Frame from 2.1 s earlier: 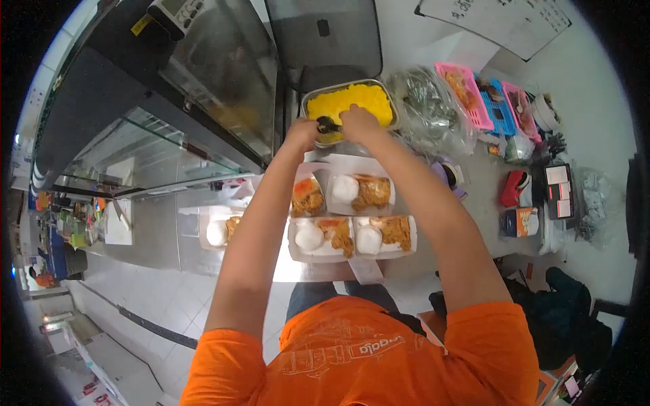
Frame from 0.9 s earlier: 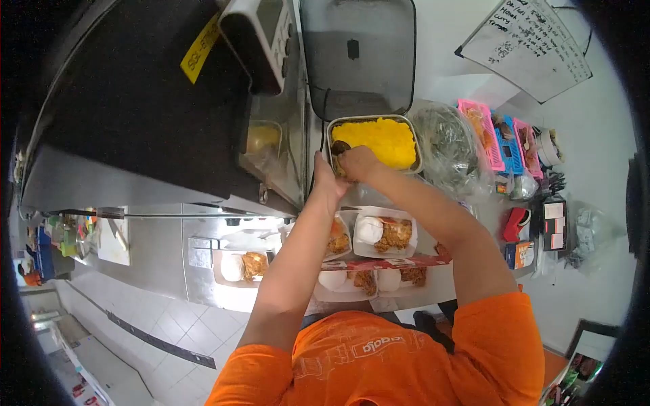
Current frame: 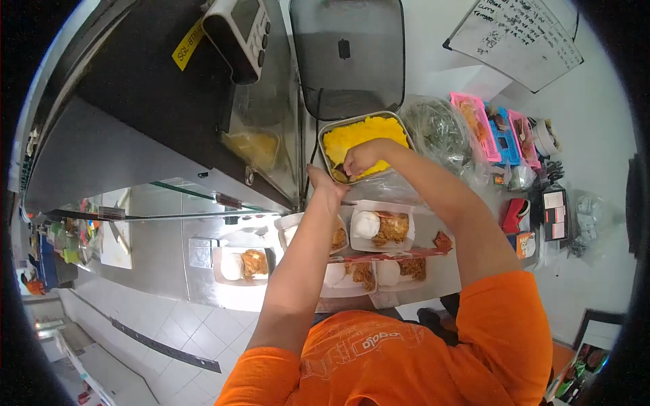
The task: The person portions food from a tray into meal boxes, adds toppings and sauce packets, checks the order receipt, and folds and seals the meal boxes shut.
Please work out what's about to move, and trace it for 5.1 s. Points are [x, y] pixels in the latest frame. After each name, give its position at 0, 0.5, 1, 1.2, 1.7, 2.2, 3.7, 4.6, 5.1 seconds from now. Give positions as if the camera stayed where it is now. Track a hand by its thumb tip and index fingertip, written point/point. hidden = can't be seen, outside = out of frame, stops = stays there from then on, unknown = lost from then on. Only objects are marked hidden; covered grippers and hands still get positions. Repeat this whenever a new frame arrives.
black serving scoop: [340, 173] [357, 153] hidden hidden hidden [346, 156] [346, 149] [353, 155] [332, 244]
paper meal box with red lid: [348, 276] [348, 276] [348, 276] [348, 276] [348, 276] [348, 276] [348, 276] [348, 276] [327, 278]
left hand: [312, 159]/[337, 157] [363, 213]/[362, 204] [327, 148]/[354, 159] [324, 151]/[349, 168] [314, 153]/[335, 166] [362, 208]/[360, 194] [307, 151]/[331, 151] [360, 231]/[362, 219] [377, 308]/[381, 288]
right hand: [353, 176]/[354, 176] [366, 152]/[367, 152] [337, 185]/[342, 180] [338, 180]/[343, 176] [337, 174]/[341, 172] [357, 153]/[361, 159] [352, 164]/[351, 161] [363, 151]/[367, 158] [352, 248]/[352, 243]

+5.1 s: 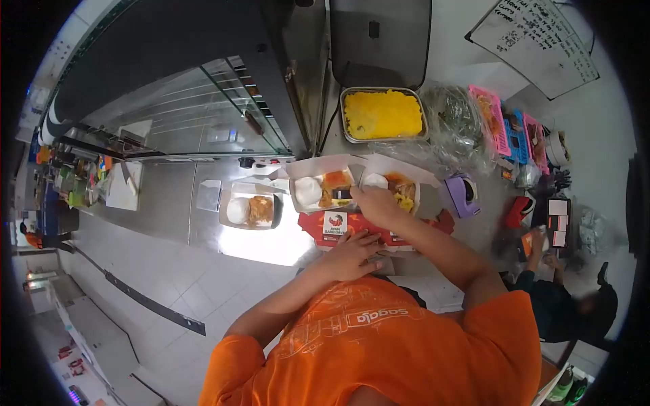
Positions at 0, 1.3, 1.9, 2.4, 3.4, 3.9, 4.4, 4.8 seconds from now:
black serving scoop: [340, 194] [353, 134] [365, 123] [356, 127] [329, 172] [309, 245] [415, 255] [420, 250]
paper meal box with red lid: [330, 231] [346, 235] [346, 235] [346, 235] [346, 235] [346, 235] [349, 231] [352, 232]
left hand: [376, 263]/[382, 244] [329, 106]/[353, 112] [333, 107]/[353, 107] [331, 109]/[357, 111] [235, 251]/[239, 248] [240, 252]/[243, 250] [340, 256]/[344, 243] [351, 232]/[359, 219]
right hand: [359, 200]/[360, 196] [360, 133]/[363, 135] [374, 122]/[375, 125] [362, 140]/[365, 139] [348, 162]/[350, 173] [326, 248]/[319, 251] [417, 264]/[411, 265] [416, 265]/[418, 265]

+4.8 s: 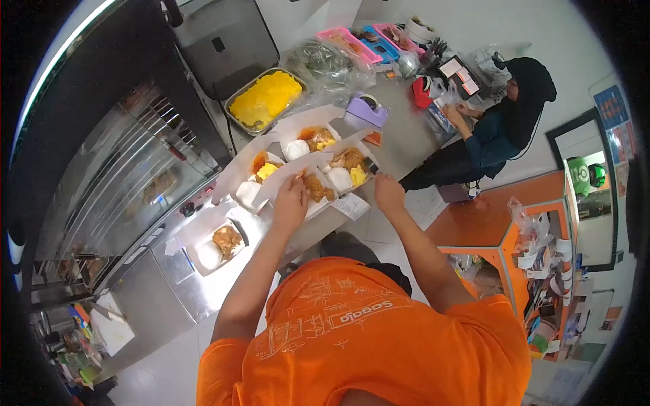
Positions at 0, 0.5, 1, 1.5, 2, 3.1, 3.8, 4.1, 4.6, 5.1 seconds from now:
black serving scoop: [369, 165] [280, 106] [246, 133] [256, 129] [250, 139] [311, 193] [258, 106] [256, 119] stops
left hand: [306, 190]/[303, 175] [237, 120]/[235, 124] [222, 107]/[240, 117] [223, 113]/[238, 118] unknown
right hand: [376, 178]/[378, 178] [297, 95]/[298, 96] [256, 121]/[256, 121] [261, 109]/[262, 112] [255, 123]/[256, 124] [332, 199]/[332, 196] [289, 80]/[290, 86] [343, 71]/[342, 70] [326, 72]/[321, 67] [344, 63]/[336, 60]

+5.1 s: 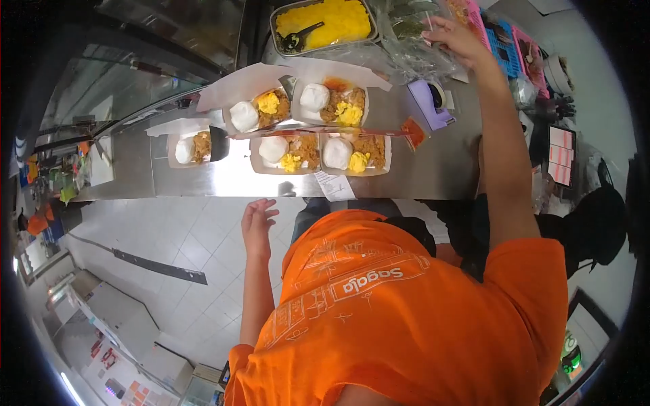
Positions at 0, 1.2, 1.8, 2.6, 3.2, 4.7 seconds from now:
green sauce packet: [411, 28] [257, 173] [239, 130] [325, 101] stops
green sauce packet: hidden hidden [243, 132] [262, 117] [273, 108] [273, 108]
left hand: [261, 203]/[266, 199] [251, 171]/[252, 174] [223, 139]/[224, 133] [330, 84]/[320, 77] [269, 187]/[273, 187] [233, 231]/[233, 226]
right hand: [424, 31]/[420, 22] [292, 156]/[310, 130] [374, 142]/[392, 130] [432, 75]/[435, 66] [406, 180]/[408, 180] [343, 215]/[347, 194]

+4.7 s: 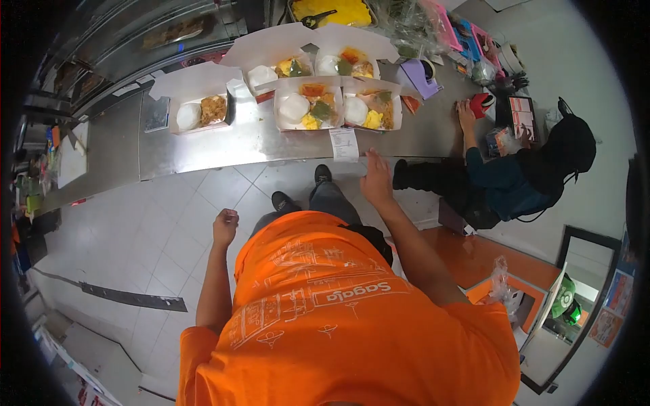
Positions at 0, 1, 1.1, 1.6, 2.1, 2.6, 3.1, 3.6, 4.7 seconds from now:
black serving scoop: [311, 20] [311, 20] [311, 20] [311, 20] [310, 24] [300, 14] [303, 28] [308, 22] [262, 55]
left hand: [237, 212]/[235, 208] [266, 197]/[250, 148] [267, 198]/[250, 148] [257, 127]/[257, 122] outside [272, 13]/[295, 14] [270, 13]/[292, 23] [248, 69]/[262, 71] [206, 196]/[209, 195]
right hand: [364, 173]/[369, 149] [365, 188]/[378, 146] [367, 187]/[378, 145] [406, 80]/[406, 84] [321, 13]/[319, 8] [306, 20]/[306, 21] [317, 22]/[317, 24] [323, 2]/[327, 8] [275, 45]/[273, 46]

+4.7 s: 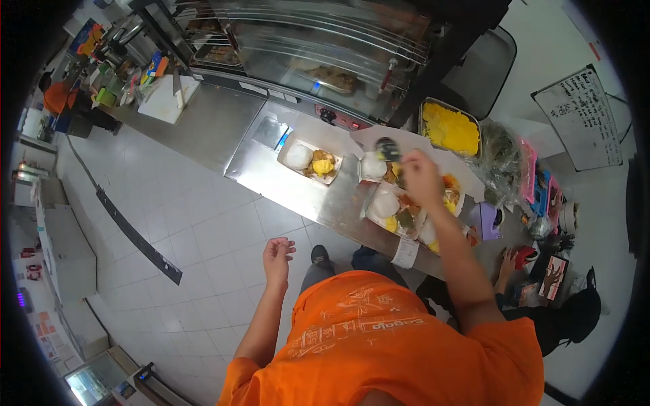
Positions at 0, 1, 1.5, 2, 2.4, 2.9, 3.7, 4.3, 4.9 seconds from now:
black serving scoop: [387, 149] [426, 127] [426, 129] [426, 132] [427, 132] [434, 133] stops
green sauce packet: hidden hidden hidden hidden hidden hidden [504, 147] [459, 202] [325, 160]
left hand: [284, 238]/[286, 239] [319, 180]/[312, 179] [320, 179]/[314, 177] [319, 179]/[314, 178] [322, 199]/[324, 198] [370, 218]/[384, 206] [354, 198]/[349, 201] [407, 196]/[417, 204] [318, 156]/[299, 141]
right hand: [407, 159]/[405, 157] [439, 122]/[439, 124] [438, 124]/[439, 125] [438, 126]/[439, 126] [443, 130]/[445, 125] [466, 147]/[469, 139] [497, 163]/[498, 163] [454, 213]/[449, 197] [485, 246]/[486, 246]

